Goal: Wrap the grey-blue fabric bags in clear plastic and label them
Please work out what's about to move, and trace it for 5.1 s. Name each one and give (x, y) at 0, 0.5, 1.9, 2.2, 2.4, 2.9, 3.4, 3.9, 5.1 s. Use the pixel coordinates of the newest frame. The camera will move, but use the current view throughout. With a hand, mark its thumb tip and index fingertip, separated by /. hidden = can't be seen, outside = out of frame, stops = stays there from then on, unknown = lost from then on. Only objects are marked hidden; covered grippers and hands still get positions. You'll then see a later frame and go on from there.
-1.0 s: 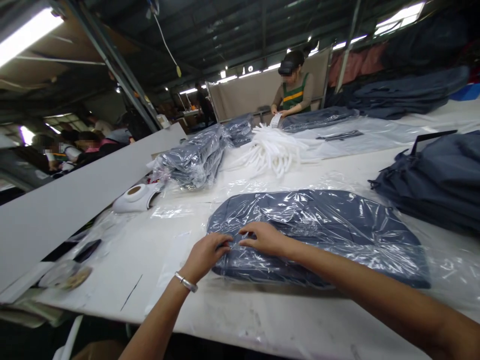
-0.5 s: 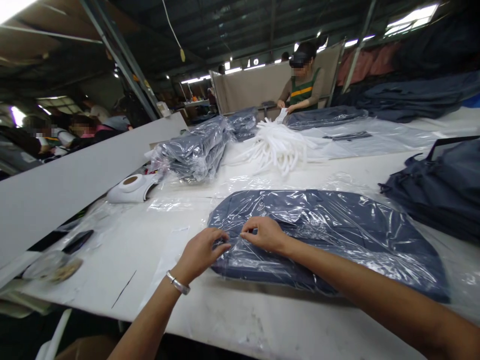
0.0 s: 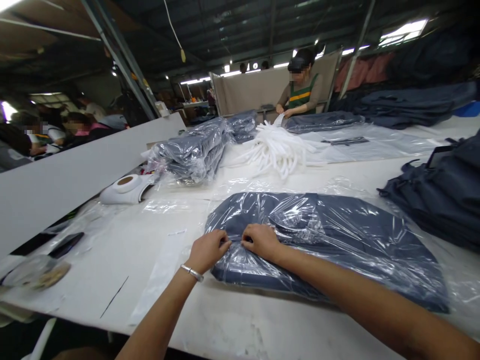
plastic-wrapped grey-blue bag: (319, 243) (319, 243) (316, 231) (343, 192) (416, 21) (284, 240) (297, 255) (294, 260) (325, 251)
left hand: (229, 243)/(226, 245) (228, 242)/(226, 243) (287, 261)/(300, 240) (300, 235)/(312, 199) (297, 179)/(283, 164) (242, 268)/(252, 261) outside (242, 274)/(237, 248) (155, 301)/(137, 286)
right hand: (243, 243)/(245, 242) (250, 233)/(244, 232) (318, 266)/(313, 257) (327, 233)/(318, 210) (366, 192)/(337, 152) (353, 202)/(338, 206) (308, 206)/(304, 200) (377, 293)/(373, 257) (161, 272)/(180, 253)

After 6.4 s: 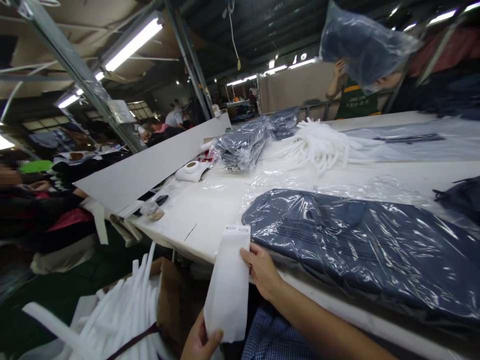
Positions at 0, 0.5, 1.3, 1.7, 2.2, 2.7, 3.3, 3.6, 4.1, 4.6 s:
white label backing strip: (229, 283) (259, 288) (267, 275) (266, 284) (253, 287) (220, 225) stops
small white barcode sticker: (237, 230) (257, 252) (266, 255) (261, 256) (245, 250) (191, 242) (248, 219) (293, 229) (338, 214) (328, 215)
left hand: (216, 323)/(213, 297) (255, 267)/(258, 252) (268, 272)/(275, 261) (261, 265)/(263, 262) (236, 257)/(236, 257) (184, 247)/(184, 248) (244, 230)/(244, 225) (291, 245)/(297, 238) (333, 210)/(327, 198) (322, 210)/(320, 197)
right hand: (239, 249)/(237, 245) (265, 279)/(255, 259) (282, 271)/(273, 267) (269, 270)/(264, 267) (258, 258)/(254, 259) (225, 194)/(226, 195) (255, 225)/(255, 222) (301, 232)/(301, 233) (345, 212)/(345, 216) (335, 216)/(334, 210)

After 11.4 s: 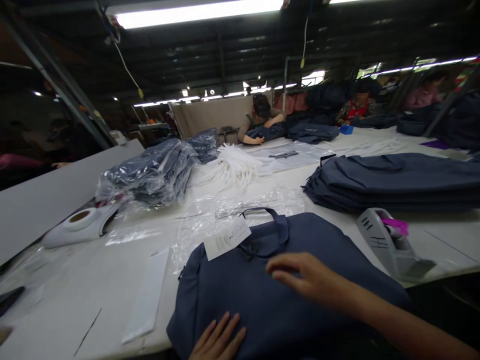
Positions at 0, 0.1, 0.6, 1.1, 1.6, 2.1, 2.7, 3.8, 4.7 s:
grey-blue fabric bag with handles: (281, 290) (282, 290) (295, 288) stops
white paper hang tag: (227, 237) (227, 237) (225, 265) (232, 262) (234, 253) (231, 258) (223, 264) (242, 254) (245, 266)
left hand: (232, 354)/(245, 331) (234, 355)/(246, 330) (207, 275)/(210, 261) (228, 260)/(222, 239) (232, 251)/(233, 248) (232, 254)/(229, 249) (224, 255)/(219, 248) (243, 270)/(239, 251) (255, 288)/(256, 272)
right hand: (275, 274)/(268, 266) (254, 243)/(253, 226) (234, 280)/(222, 271) (259, 244)/(249, 233) (253, 248)/(246, 245) (246, 255)/(244, 249) (253, 253)/(249, 243) (246, 265)/(242, 248) (265, 281)/(262, 282)

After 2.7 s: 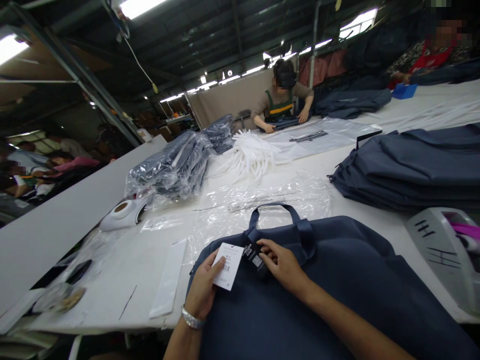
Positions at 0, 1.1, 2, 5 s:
grey-blue fabric bag with handles: (315, 295) (315, 295) (315, 295) outside
white paper hang tag: (227, 266) (246, 258) (251, 269) hidden
left hand: (227, 258)/(226, 247) (247, 275)/(244, 254) (262, 293)/(264, 275) (246, 271)/(277, 237)
right hand: (261, 256)/(257, 244) (252, 270)/(249, 249) (272, 288)/(270, 287) outside/(325, 289)

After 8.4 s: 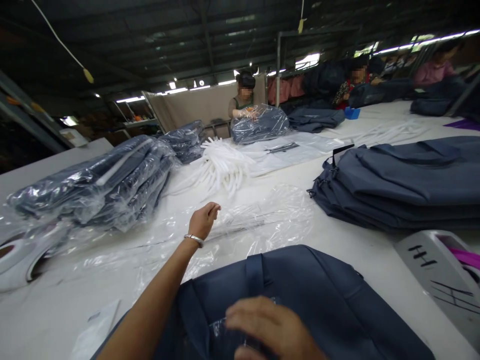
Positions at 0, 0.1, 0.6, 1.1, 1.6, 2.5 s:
left hand: (218, 206)/(219, 211) (218, 205)/(219, 211) (233, 226)/(236, 203) (204, 211)/(209, 203) (226, 240)/(225, 209) (249, 233)/(234, 198)
right hand: (241, 316)/(226, 292) (245, 268)/(237, 241) (254, 200)/(246, 187) (244, 243)/(231, 210) (261, 207)/(252, 199) (247, 205)/(243, 199)

